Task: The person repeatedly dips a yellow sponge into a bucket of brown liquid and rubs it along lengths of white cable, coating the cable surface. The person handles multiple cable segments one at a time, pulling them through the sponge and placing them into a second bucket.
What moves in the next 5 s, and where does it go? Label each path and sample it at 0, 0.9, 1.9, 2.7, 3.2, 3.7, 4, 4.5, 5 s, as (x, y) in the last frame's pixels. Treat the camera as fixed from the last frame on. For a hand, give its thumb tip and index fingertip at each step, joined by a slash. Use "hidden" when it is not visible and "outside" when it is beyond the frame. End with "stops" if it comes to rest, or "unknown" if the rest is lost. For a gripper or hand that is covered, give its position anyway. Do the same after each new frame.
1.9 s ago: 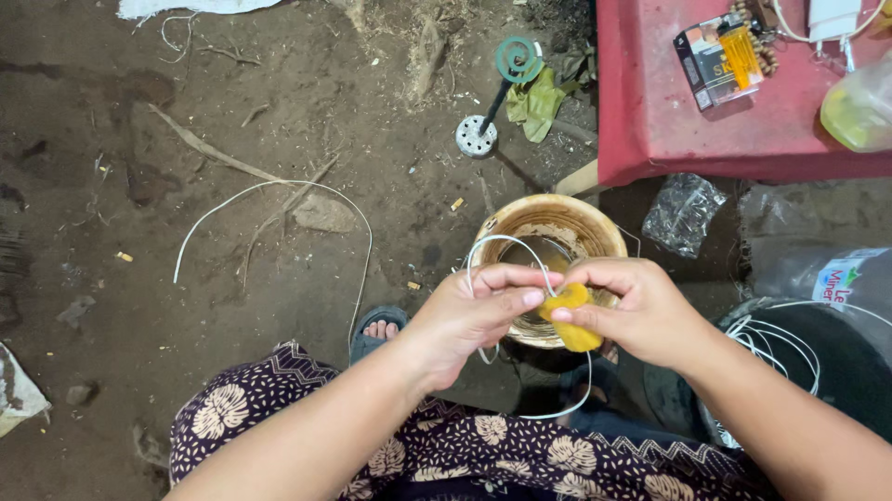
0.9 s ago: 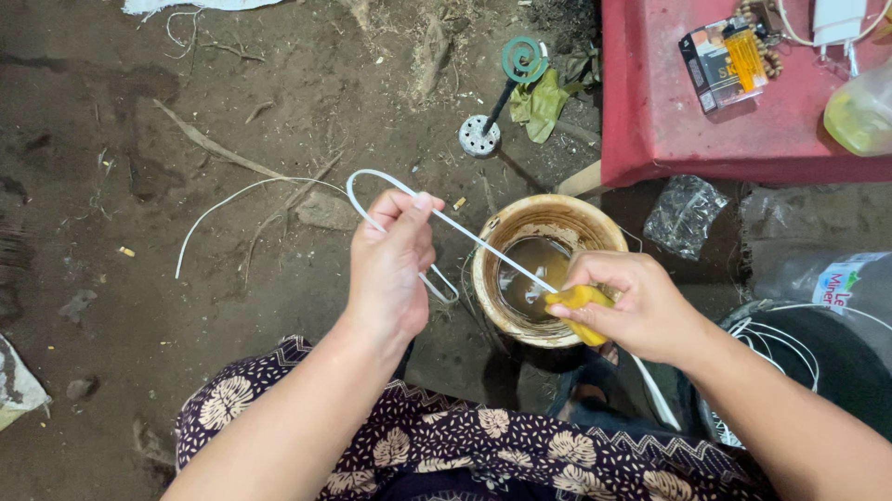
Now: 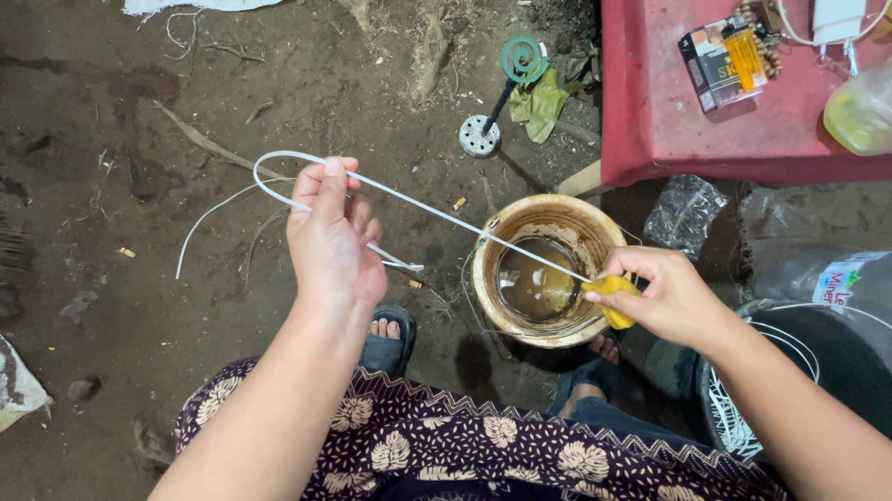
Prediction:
yellow sponge: (613, 298) (682, 232) (553, 295) (617, 324) (649, 316) (659, 345) (725, 329) (766, 241) (565, 314)
white cable segment: (365, 181) (430, 173) (438, 189) (398, 178) (407, 178) (505, 255) (516, 257) (498, 258) (507, 276)
left hand: (328, 163)/(341, 168) (437, 207)/(454, 216) (435, 190)/(449, 196) (374, 160)/(388, 165) (379, 161)/(393, 152) (549, 293)/(572, 271) (539, 302)/(540, 298) (527, 309)/(522, 306) (542, 320)/(539, 314)
right hand: (594, 298)/(610, 293) (684, 229)/(682, 200) (526, 284)/(540, 289) (591, 330)/(601, 325) (621, 319)/(626, 312) (632, 368)/(653, 350) (690, 360)/(698, 342) (738, 243)/(751, 217) (557, 335)/(557, 277)

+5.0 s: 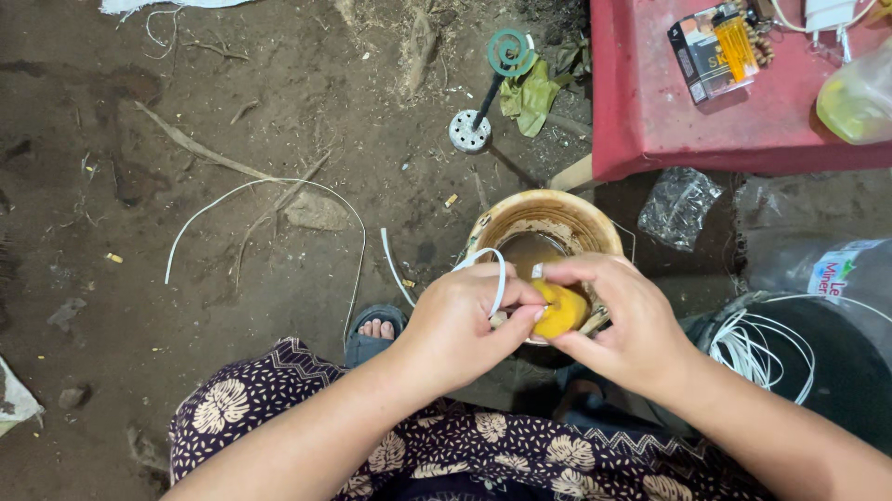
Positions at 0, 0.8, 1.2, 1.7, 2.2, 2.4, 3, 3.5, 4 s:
yellow sponge: (559, 309) (592, 333) (621, 326) (661, 298) (706, 243) (594, 282) (584, 312) (651, 291) (649, 260)
white cable segment: (500, 271) (534, 290) (522, 283) (480, 261) (470, 249) (502, 261) (503, 262) (456, 231) (434, 212)
left hand: (536, 315)/(533, 309) (538, 326)/(524, 322) (531, 319)/(521, 320) (498, 297)/(496, 304) (488, 281)/(489, 285) (516, 296)/(513, 296) (506, 295)/(499, 294) (470, 266)/(466, 267) (447, 244)/(448, 247)
right hand: (552, 330)/(550, 271) (592, 335)/(597, 318) (608, 331)/(625, 313) (647, 301)/(659, 291) (683, 246)/(689, 224) (596, 319)/(594, 253) (565, 316)/(588, 298) (630, 296)/(649, 282) (634, 263)/(644, 241)

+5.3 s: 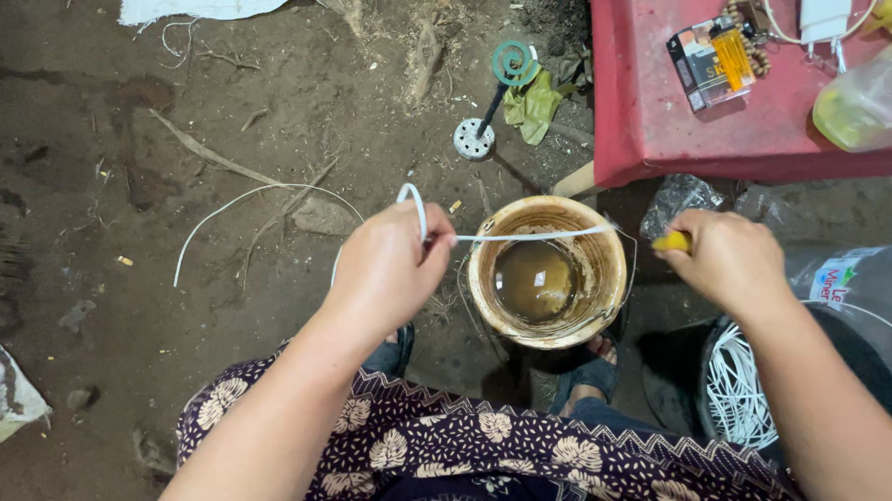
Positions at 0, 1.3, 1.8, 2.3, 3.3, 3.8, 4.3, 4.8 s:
yellow sponge: (673, 242) (602, 276) (632, 258) (629, 249) (659, 298) (553, 291) (554, 297) (599, 267)
white cable segment: (420, 212) (461, 229) (442, 217) (467, 236) (525, 253) (409, 308) (404, 294) (549, 304)
left hand: (452, 244)/(444, 241) (479, 261)/(472, 258) (458, 247)/(451, 246) (475, 261)/(462, 262) (507, 261)/(502, 263) (532, 291)/(532, 291) (537, 305)/(523, 308) (527, 328)/(508, 335)
right hand: (663, 256)/(673, 241) (590, 279)/(595, 269) (619, 261)/(630, 253) (608, 261)/(615, 237) (647, 299)/(643, 275) (553, 314)/(557, 260) (566, 302)/(559, 281) (601, 273)/(601, 260)

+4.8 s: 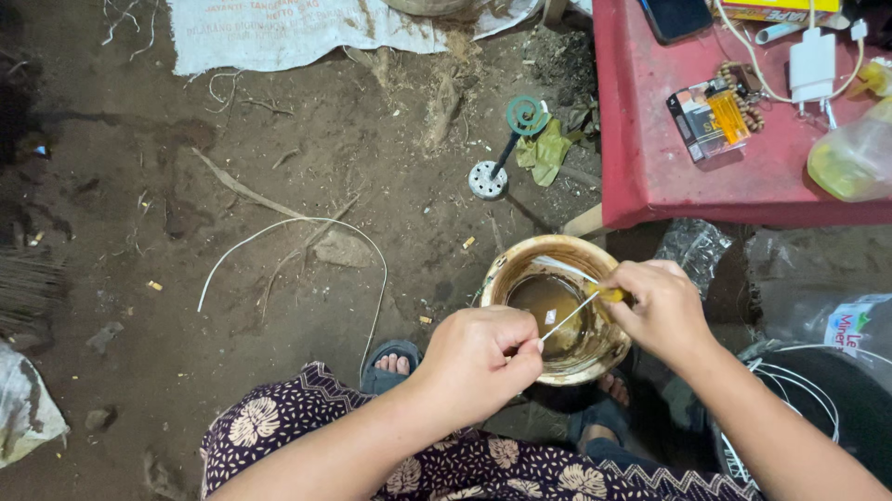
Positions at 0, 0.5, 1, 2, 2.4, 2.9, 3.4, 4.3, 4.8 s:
yellow sponge: (606, 294) (605, 292) (603, 280) (631, 254) (569, 317) (657, 264) (581, 316) (615, 321) (626, 308)
white cable segment: (557, 327) (552, 331) (546, 323) (503, 270) (537, 318) (537, 281) (563, 316) (574, 319) (567, 295)
left hand: (537, 348)/(518, 355) (530, 358)/(507, 363) (519, 354)/(499, 366) (510, 312)/(501, 318) (525, 330)/(538, 315) (506, 293)/(502, 301) (559, 321)/(555, 319) (541, 328)/(538, 328) (516, 302)/(511, 305)
right hand: (608, 299)/(608, 287) (600, 295)/(605, 284) (595, 283)/(605, 275) (625, 261)/(636, 236) (566, 327)/(563, 294) (651, 265)/(649, 232) (582, 341)/(587, 288) (602, 327)/(622, 316) (622, 315)/(616, 289)

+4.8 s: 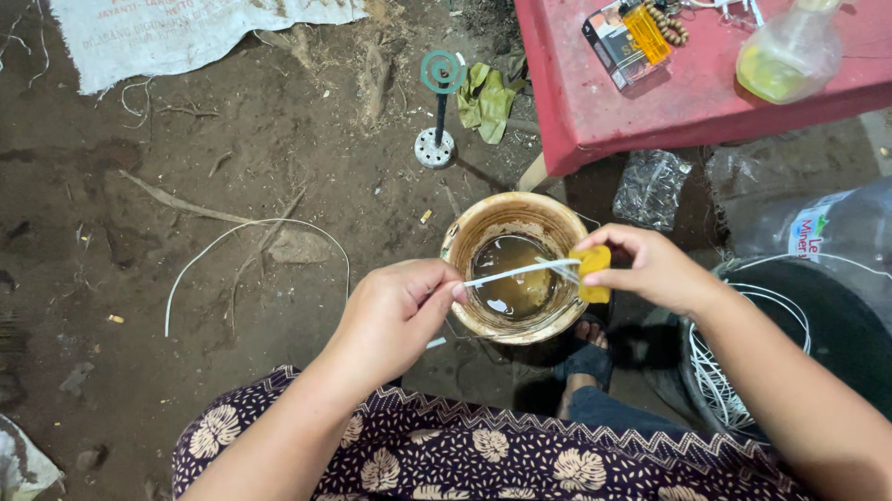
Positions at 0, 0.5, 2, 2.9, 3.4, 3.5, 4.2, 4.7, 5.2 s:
yellow sponge: (592, 271) (526, 308) (599, 288) (577, 298) (528, 310) (527, 317) (576, 271) (635, 224) (642, 212)
white cable segment: (523, 270) (493, 272) (507, 280) (498, 260) (484, 275) (504, 283) (520, 288) (520, 276) (512, 270)
left hand: (458, 290)/(456, 294) (493, 316)/(492, 311) (438, 279)/(437, 263) (490, 300)/(492, 301) (508, 312)/(495, 321) (508, 311)/(491, 326) (491, 318)/(465, 340) (461, 313)/(446, 335) (446, 305)/(433, 331)
right hand: (589, 279)/(580, 253) (516, 325)/(513, 296) (574, 298)/(584, 280) (557, 305)/(569, 273) (521, 317)/(505, 291) (522, 313)/(510, 297) (563, 260)/(572, 260) (625, 218)/(636, 215) (632, 212)/(643, 204)

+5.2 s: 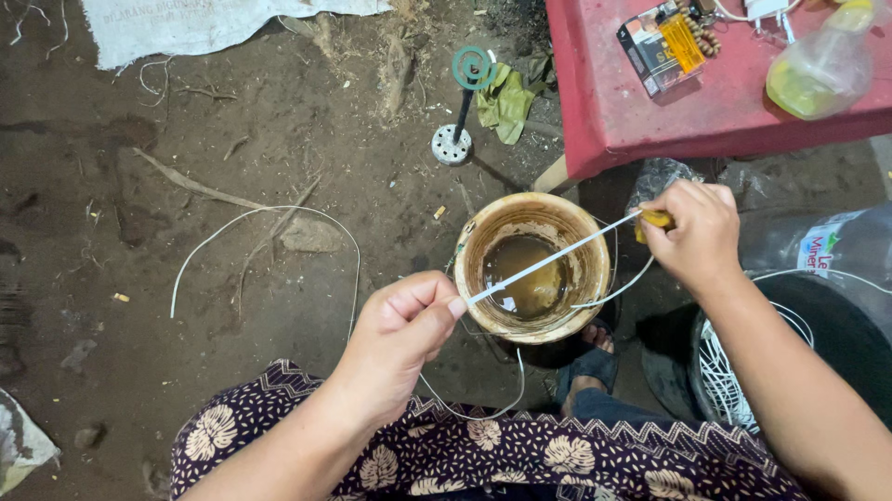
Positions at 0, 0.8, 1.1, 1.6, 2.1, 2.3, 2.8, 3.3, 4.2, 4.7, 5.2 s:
yellow sponge: (652, 221) (582, 306) (568, 323) (555, 328) (607, 289) (621, 281) (623, 246) (605, 222) (567, 300) (566, 280) (565, 265)
white cable segment: (523, 273) (494, 162) (421, 210) (448, 216) (374, 196) (347, 187) (320, 179) (306, 189) (342, 212) (445, 239) (382, 228)
left hand: (459, 304)/(445, 330) (474, 278)/(478, 288) (510, 314)/(525, 293) (516, 330)/(499, 339) (456, 294)/(440, 316) (438, 287)/(420, 307) (411, 257)/(403, 278) (401, 252)/(394, 273) (452, 303)/(465, 275) (507, 342)/(495, 359) (483, 338)/(490, 331)
right hand: (642, 220)/(654, 214) (559, 306)/(559, 295) (548, 332)/(548, 315) (547, 337)/(554, 324) (581, 297)/(594, 284) (599, 286)/(607, 275) (604, 246)/(614, 235) (589, 224)/(597, 214) (546, 275)/(560, 279) (565, 263)/(568, 267) (554, 252)/(543, 245)

